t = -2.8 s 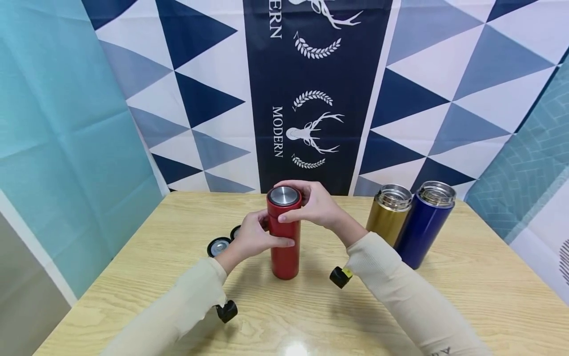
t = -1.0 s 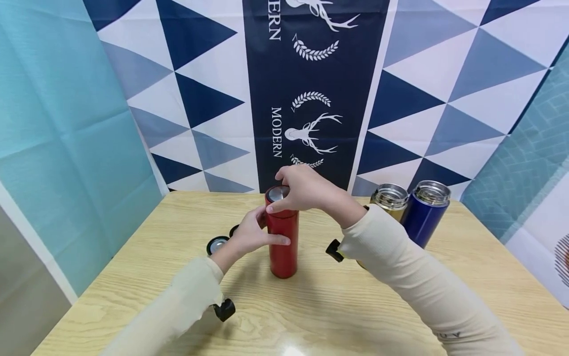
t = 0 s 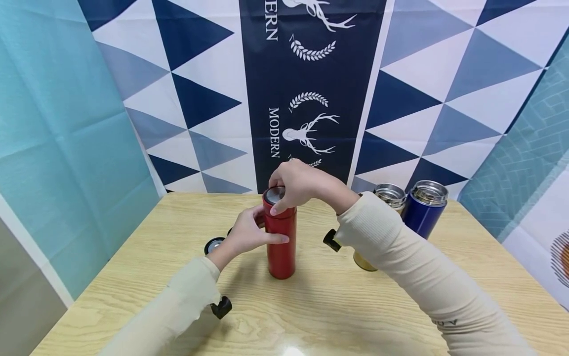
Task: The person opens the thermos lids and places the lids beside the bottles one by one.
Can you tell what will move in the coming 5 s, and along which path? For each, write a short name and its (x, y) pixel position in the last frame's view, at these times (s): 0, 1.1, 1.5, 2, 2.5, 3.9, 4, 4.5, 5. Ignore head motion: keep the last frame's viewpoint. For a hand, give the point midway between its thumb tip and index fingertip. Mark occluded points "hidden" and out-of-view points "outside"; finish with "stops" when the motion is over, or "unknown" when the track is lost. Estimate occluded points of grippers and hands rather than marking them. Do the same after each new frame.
right hand: (280, 203) (280, 204) (279, 196) (285, 206) (283, 202) (292, 204) (289, 204) (286, 200) (290, 204)

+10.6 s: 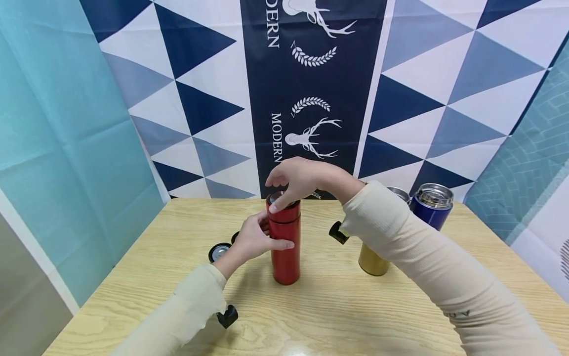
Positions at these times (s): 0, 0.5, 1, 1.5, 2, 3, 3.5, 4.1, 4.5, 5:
right hand: (279, 199) (287, 209) (286, 205) (285, 206) (286, 206) (276, 203) (283, 204) stops

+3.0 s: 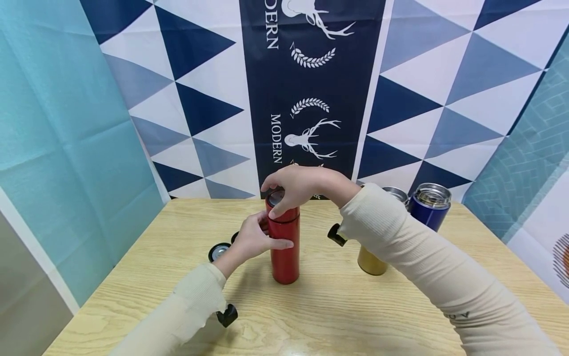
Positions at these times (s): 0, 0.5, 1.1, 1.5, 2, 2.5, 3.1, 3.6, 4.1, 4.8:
right hand: (276, 204) (283, 204) (284, 205) (283, 205) (284, 205) (285, 205) (282, 199) (290, 208) (289, 205) (287, 204)

